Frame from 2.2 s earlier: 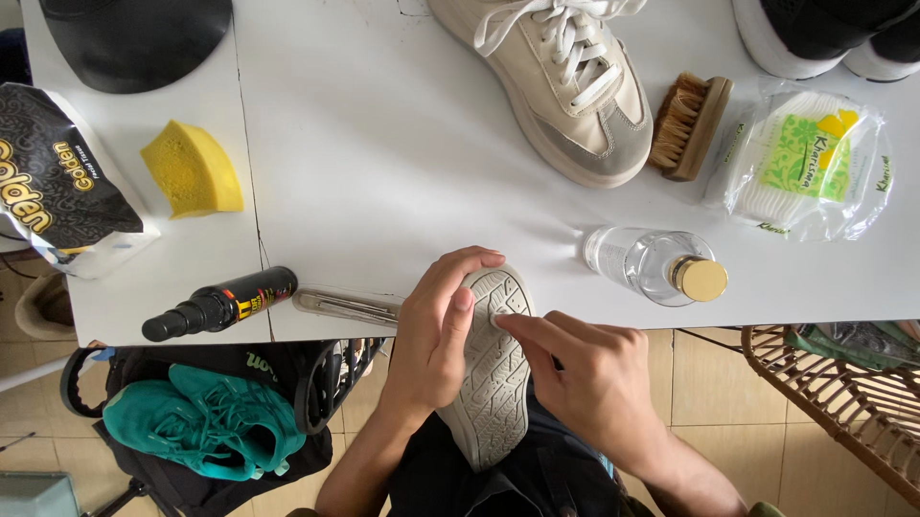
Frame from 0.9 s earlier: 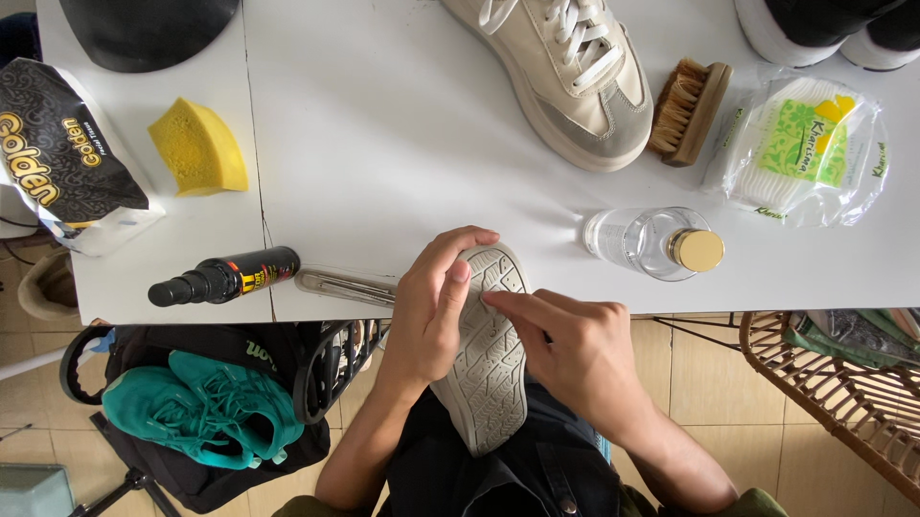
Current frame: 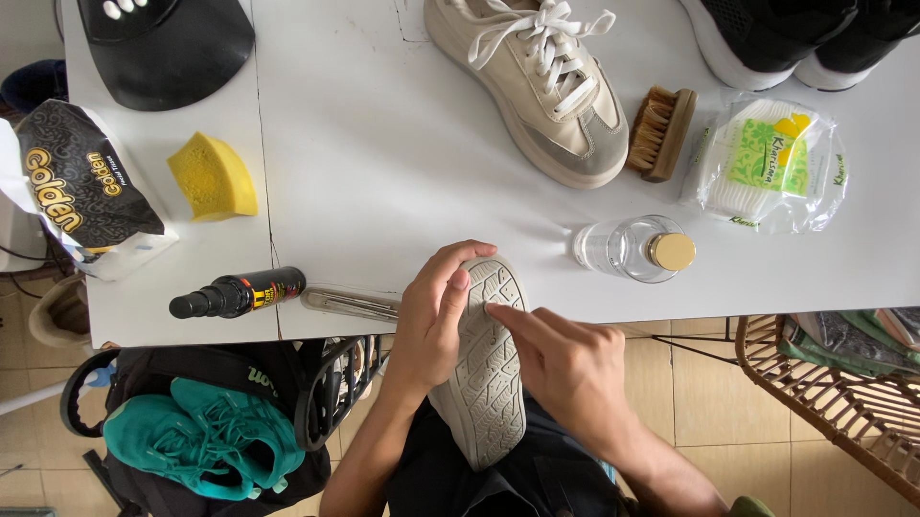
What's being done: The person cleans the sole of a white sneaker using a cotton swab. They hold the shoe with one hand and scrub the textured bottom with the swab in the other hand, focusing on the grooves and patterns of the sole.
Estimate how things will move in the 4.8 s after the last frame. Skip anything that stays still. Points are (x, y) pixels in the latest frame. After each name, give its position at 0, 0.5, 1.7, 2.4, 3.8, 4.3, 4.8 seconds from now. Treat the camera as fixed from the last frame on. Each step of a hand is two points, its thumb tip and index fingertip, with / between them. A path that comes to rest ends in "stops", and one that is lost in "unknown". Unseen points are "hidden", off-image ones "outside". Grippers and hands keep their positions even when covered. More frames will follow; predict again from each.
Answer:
small white cotton swab wad: (489, 309) (498, 326) (524, 331) (502, 372) (483, 348) (496, 348) (508, 348)
left hand: (461, 268)/(494, 251) (455, 267)/(492, 247) (458, 295)/(464, 255) (506, 385)/(500, 375) (482, 356)/(478, 346) (500, 386)/(485, 373) (472, 322)/(481, 282)
right hand: (522, 319)/(491, 309) (514, 326)/(495, 319) (537, 331)/(524, 321) (516, 373)/(519, 362) (506, 348)/(494, 354) (498, 371)/(489, 374) (528, 346)/(510, 353)

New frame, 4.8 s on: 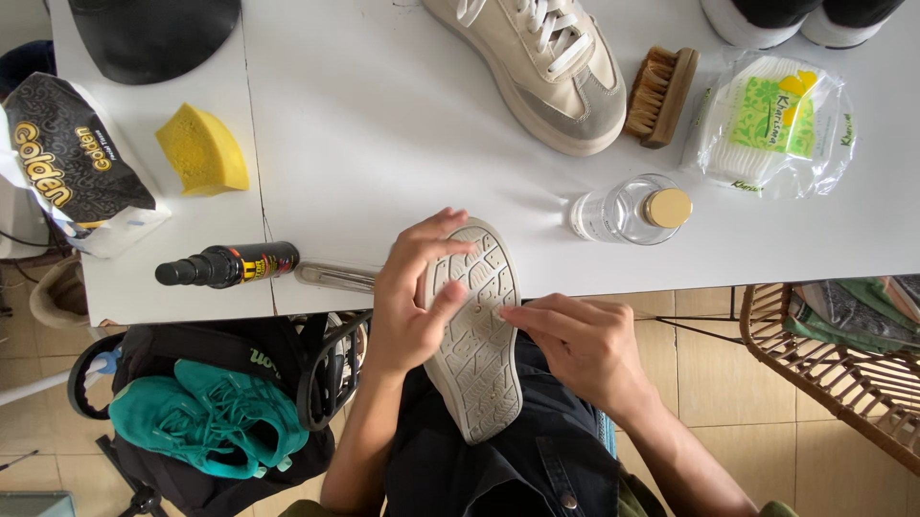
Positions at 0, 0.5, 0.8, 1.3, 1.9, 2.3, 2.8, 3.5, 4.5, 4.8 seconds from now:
small white cotton swab wad: (502, 313) (494, 315) (497, 335) (495, 316) (475, 341) (484, 327) (493, 340) (487, 345) (506, 331) (488, 323)
left hand: (463, 284)/(473, 245) (428, 249)/(474, 251) (428, 246)/(471, 253) (423, 249)/(467, 258) (418, 248)/(460, 261) (421, 251)/(463, 262) stops
right hand: (523, 311)/(504, 318) (526, 321)/(498, 314) (536, 339)/(499, 334) (529, 320)/(497, 316) (534, 350)/(479, 339) (526, 326)/(488, 326) (551, 355)/(491, 342) (550, 356)/(491, 348) (531, 337)/(505, 334) (521, 325)/(496, 324)

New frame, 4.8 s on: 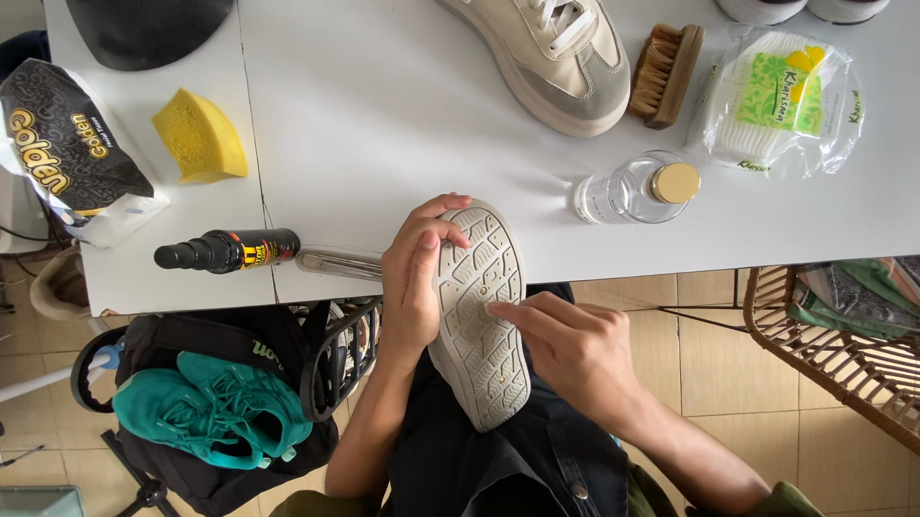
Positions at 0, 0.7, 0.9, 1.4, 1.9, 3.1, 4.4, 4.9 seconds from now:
white sneaker with patterned sole: (480, 314) (477, 312) (477, 312) (475, 312) (458, 298) (468, 291) (467, 273) (474, 277)
small white cotton swab wad: (490, 307) (513, 311) (503, 315) (505, 313) (509, 277) (485, 297) (502, 304) (496, 282)
left hand: (429, 232)/(466, 251) (429, 231)/(466, 248) (428, 230)/(463, 249) (472, 270)/(474, 239) (420, 230)/(430, 210) (496, 383)/(481, 255) (518, 356)/(489, 243) (521, 359)/(492, 242)
right hand: (524, 308)/(499, 308) (532, 309)/(511, 308) (533, 307)/(506, 316) (520, 309)/(501, 315) (519, 274)/(514, 273) (506, 301)/(494, 301) (530, 316)/(505, 309) (526, 290)/(497, 288)

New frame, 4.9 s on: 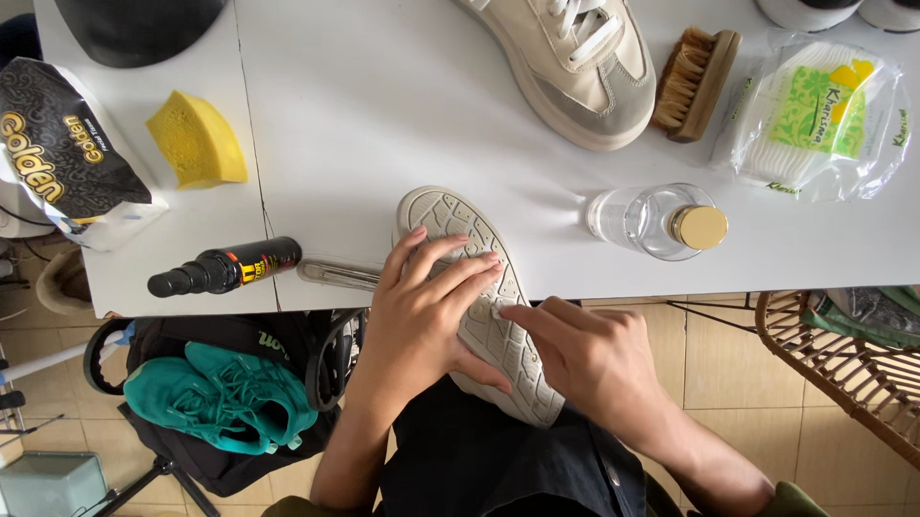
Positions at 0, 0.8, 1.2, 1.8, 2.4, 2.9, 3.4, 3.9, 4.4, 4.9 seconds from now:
small white cotton swab wad: (500, 309) (510, 325) (505, 333) (496, 329) (524, 338) (506, 340) (528, 331) (512, 343) (504, 348) (491, 315)
right hand: (531, 317)/(502, 316) (532, 330)/(517, 326) (526, 338)/(513, 333) (546, 343)/(501, 334) (539, 340)/(524, 337) (529, 343)/(514, 340) (544, 336)/(528, 334) (535, 349)/(513, 339) (536, 356)/(511, 351) (524, 327)/(496, 316)

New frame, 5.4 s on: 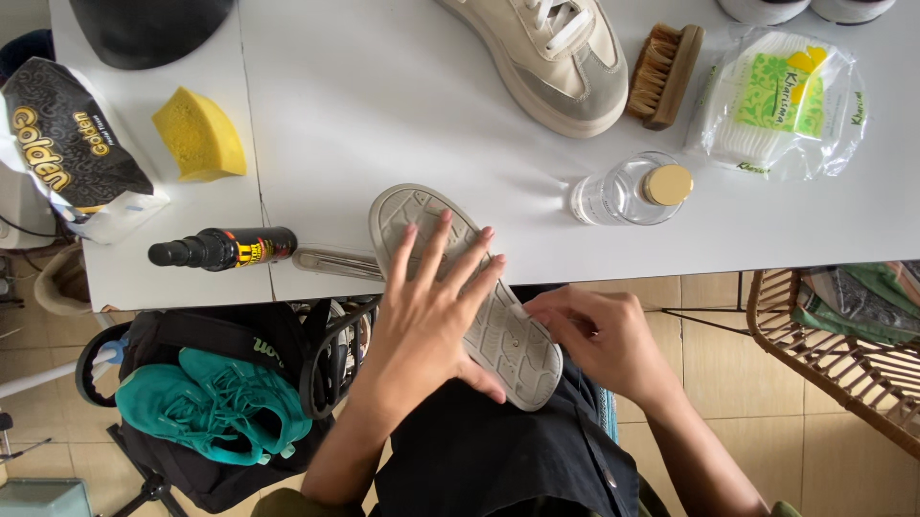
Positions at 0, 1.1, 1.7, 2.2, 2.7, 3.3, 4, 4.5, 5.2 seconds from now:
small white cotton swab wad: (522, 313) (517, 314) (500, 321) (519, 311) (506, 328) (518, 325) (532, 315) (520, 336) (520, 334)
left hand: (512, 404)/(503, 252) (524, 398)/(500, 267) stops
right hand: (545, 314)/(527, 311) (536, 318)/(523, 312) (551, 333)/(510, 324) (537, 312)/(522, 309) (537, 326)/(512, 327) (541, 328)/(526, 324) (551, 317)/(536, 315) (561, 337)/(525, 336) (568, 334)/(526, 333)

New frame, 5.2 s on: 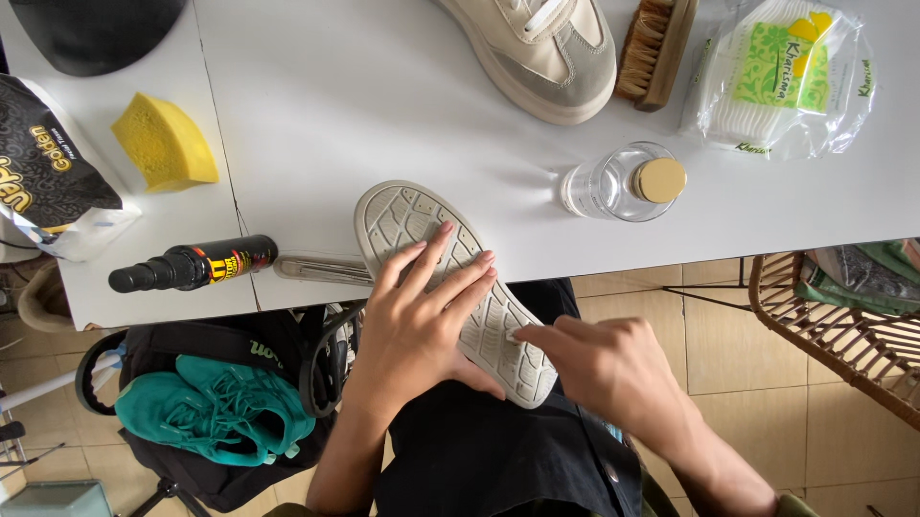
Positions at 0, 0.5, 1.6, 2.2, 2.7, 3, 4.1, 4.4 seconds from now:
small white cotton swab wad: (513, 336) (548, 312) (545, 330) (523, 338) (533, 332) (531, 333) (533, 335) (525, 327)
left hand: (520, 402)/(491, 271) (518, 398)/(506, 293) (522, 397)/(508, 296) (524, 397)/(508, 295) (542, 395)/(513, 295) (541, 399)/(512, 297) (535, 394)/(510, 298) (533, 392)/(509, 295)
right hand: (563, 334)/(519, 334) (570, 306)/(552, 305) (563, 324)/(550, 323) (549, 332)/(527, 336) (571, 324)/(541, 334) (560, 332)/(539, 329) (552, 332)/(539, 328) (546, 326)/(535, 320)

